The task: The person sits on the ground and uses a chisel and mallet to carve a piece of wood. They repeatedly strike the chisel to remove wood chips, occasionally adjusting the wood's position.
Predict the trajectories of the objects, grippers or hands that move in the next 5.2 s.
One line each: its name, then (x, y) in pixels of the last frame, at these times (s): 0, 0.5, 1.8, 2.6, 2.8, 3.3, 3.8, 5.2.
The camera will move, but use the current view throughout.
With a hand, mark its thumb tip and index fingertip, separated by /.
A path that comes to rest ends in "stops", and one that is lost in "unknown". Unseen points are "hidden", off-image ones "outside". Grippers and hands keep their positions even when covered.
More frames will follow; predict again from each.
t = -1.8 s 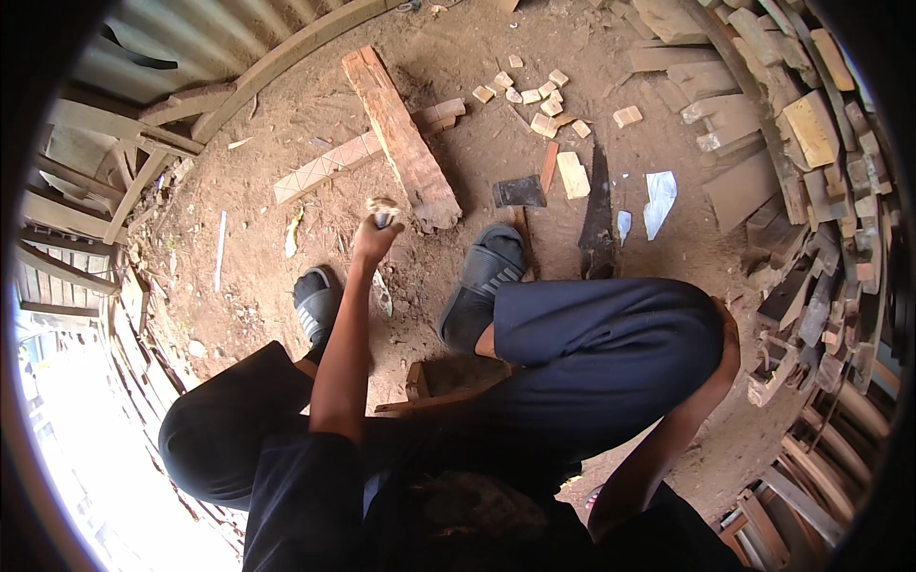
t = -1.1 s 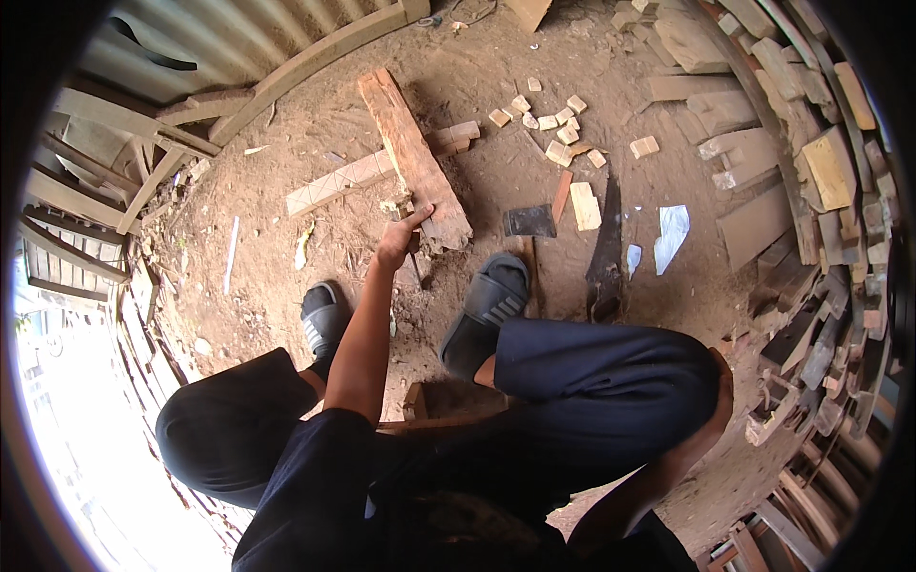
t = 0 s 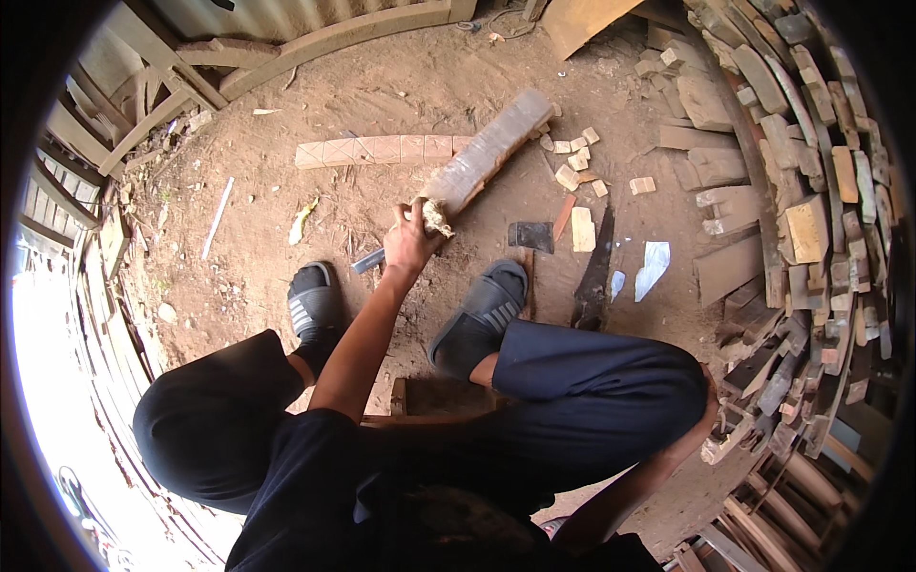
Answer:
thick reddish wooden plank: (484, 154) (491, 158) (462, 148) (422, 157) (425, 160) (414, 166) (401, 244) (401, 244)
chisel with frayed handle end: (402, 240) (405, 242) (410, 243) (381, 228) (383, 232) (380, 239) (399, 234) (381, 196)
left hand: (441, 236)/(420, 200) (449, 239)/(412, 193) (448, 235)/(420, 218) (406, 232)/(388, 224) (409, 233)/(388, 227) (407, 233)/(380, 241) (425, 230)/(400, 236) (409, 193)/(392, 201)
right hand: (712, 388)/(700, 363) (713, 389)/(701, 363) (717, 389)/(704, 361) (716, 387)/(704, 359) (714, 391)/(704, 364) (719, 427)/(706, 388) (496, 164)/(499, 164) (417, 119)/(425, 119)

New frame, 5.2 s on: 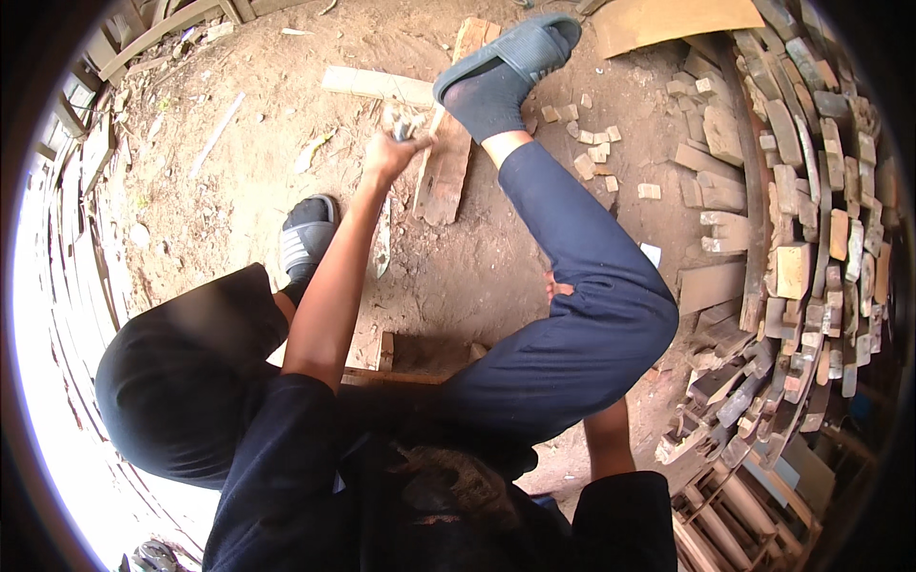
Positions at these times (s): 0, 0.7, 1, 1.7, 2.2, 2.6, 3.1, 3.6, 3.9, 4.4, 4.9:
chisel with frayed handle end: (399, 140) (409, 156) (415, 200) (390, 176) (400, 182) (405, 178) (393, 176) (397, 172) (396, 176) (396, 179) (403, 173)
metal-headed mallet with wooden handle: (540, 225) (540, 225) (540, 225) (645, 244) (707, 259) (702, 193) (581, 173) (489, 128) (468, 134) (464, 119) (492, 116)
left hand: (431, 143)/(408, 148) (441, 161)/(423, 155) (442, 203)/(420, 196) (424, 130)/(404, 149) (429, 151)/(422, 156) (437, 139)/(425, 157) (420, 134)/(410, 156) (418, 136)/(409, 148) (417, 138)/(402, 146) (418, 142)/(403, 154) (422, 141)/(401, 156)
right hand: (462, 72)/(467, 75) (477, 129)/(480, 129) (526, 169)/(526, 167) (517, 199)/(521, 198) (697, 264)/(697, 266) (701, 224)/(689, 206) (554, 147)/(538, 116) (474, 138)/(456, 111) (450, 129)/(428, 120) (444, 122)/(424, 116) (460, 103)/(443, 94)

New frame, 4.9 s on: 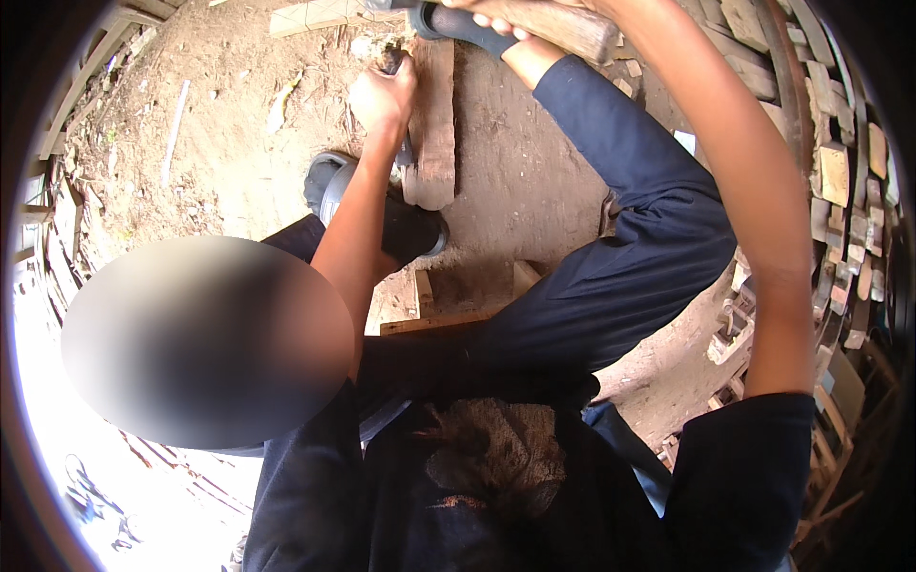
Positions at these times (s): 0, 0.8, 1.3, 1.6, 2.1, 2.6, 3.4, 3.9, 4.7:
chisel with frayed handle end: (394, 97) (390, 106) (391, 106) (394, 106) (396, 107) (396, 108) (393, 105) (402, 108) (405, 116)
metal-headed mallet with wooden handle: (487, 9) (480, 29) (483, 22) (482, 30) (473, 29) (471, 30) (549, 43) (557, 69) (546, 74)
left hand: (406, 57)/(385, 80) (405, 67)/(383, 85) (406, 68)/(381, 87) (409, 69)/(384, 91) (412, 71)/(383, 92) (412, 68)/(382, 90) (414, 66)/(394, 79) (421, 77)/(396, 92) (423, 82)/(401, 97)
right hand: (443, 0)/outside (469, 30)/(430, 13) (465, 11)/outside (481, 40)/(436, 15) (465, 31)/(427, 12) (464, 27)/(432, 17) (523, 8)/outside (509, 25)/outside (496, 37)/outside

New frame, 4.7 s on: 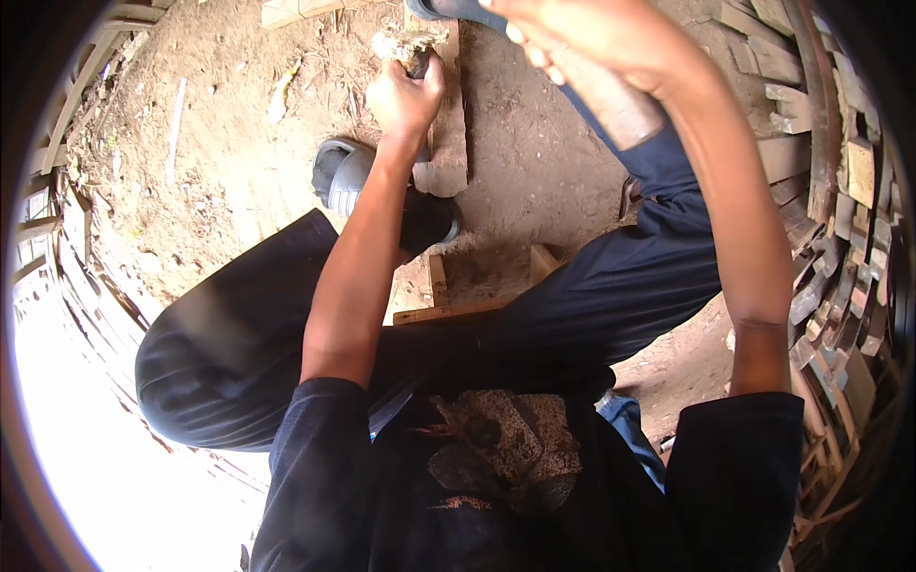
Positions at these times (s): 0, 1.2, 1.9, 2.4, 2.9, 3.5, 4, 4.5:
metal-headed mallet with wooden handle: (565, 50) (521, 14) (509, 31) (501, 28) (498, 19) (545, 37) (509, 26) (476, 35)
right hand: (504, 9)/outside outside (506, 40)/(480, 2) (476, 13)/outside (475, 4)/outside outside (474, 13)/outside (462, 22)/outside

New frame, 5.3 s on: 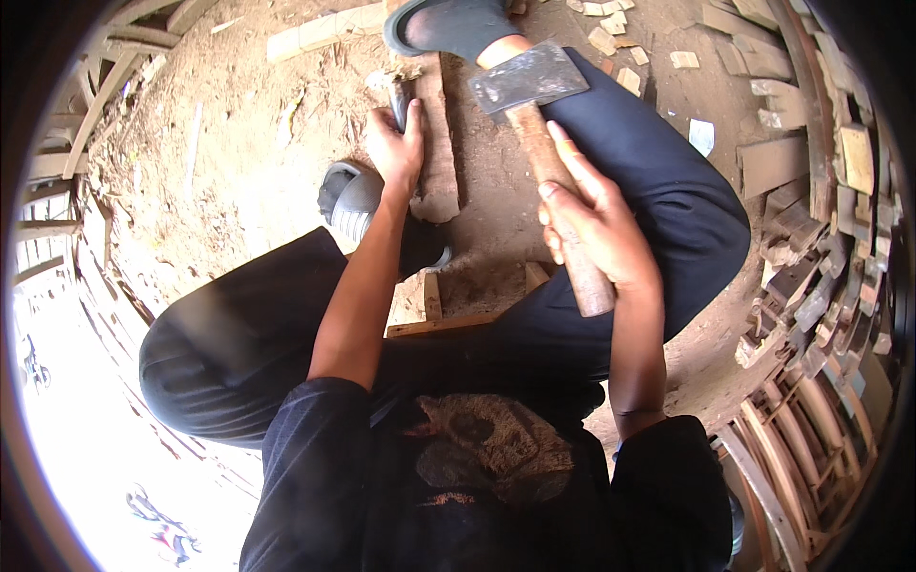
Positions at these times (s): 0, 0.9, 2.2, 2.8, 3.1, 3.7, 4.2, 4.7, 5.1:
chisel with frayed handle end: (401, 114) (412, 108) (397, 122) (376, 120) (406, 127) (422, 120) (433, 117) stops
metal-headed mallet with wooden handle: (544, 154) (639, 120) (450, 48) (519, 211) (515, 184) (525, 182) (538, 49) (527, 39) (496, 29)
left hand: (419, 105)/(395, 120) (430, 105)/(394, 113) (417, 116)/(379, 115) (379, 67)/(374, 87) (421, 85)/(414, 101) (436, 90)/(438, 103) (448, 91)/(448, 103) (449, 91)/(444, 110) (444, 87)/(444, 96)
right hand: (543, 195)/(550, 134) (618, 209)/(625, 121) (425, 44)/(423, 3) (508, 229)/(521, 197) (502, 192)/(524, 160) (511, 204)/(526, 161) (480, 16)/outside (486, 25)/outside (487, 30)/(471, 0)

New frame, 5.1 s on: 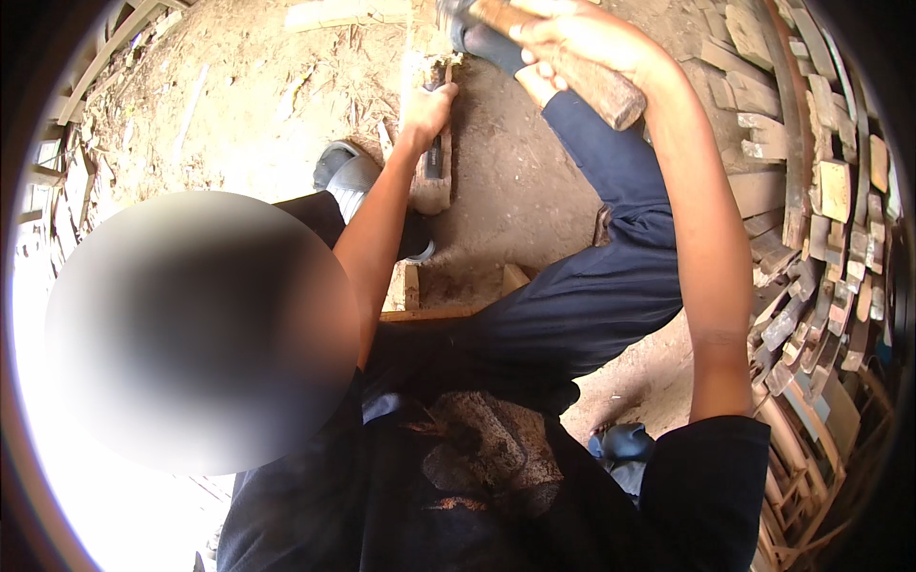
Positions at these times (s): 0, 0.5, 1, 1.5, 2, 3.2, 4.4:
chisel with frayed handle end: (435, 112) (430, 114) (435, 120) (436, 99) (429, 110) (426, 101) (414, 104)
metal-headed mallet with wooden handle: (522, 31) (502, 45) (509, 72) (524, 58) (559, 100) (535, 81) (510, 70)
left hand: (452, 84)/(450, 93) (436, 85)/(435, 93) (452, 103)/(420, 112) (461, 89)/(408, 75) (450, 95)/(411, 78) (443, 98)/(390, 95) (404, 101)/(388, 104)
right hand: (518, 30)/(503, 2) (506, 51)/(482, 24) (502, 85)/(492, 47) (518, 67)/(510, 41) (548, 105)/(545, 68) (524, 79)/(519, 87) (510, 69)/(490, 58)

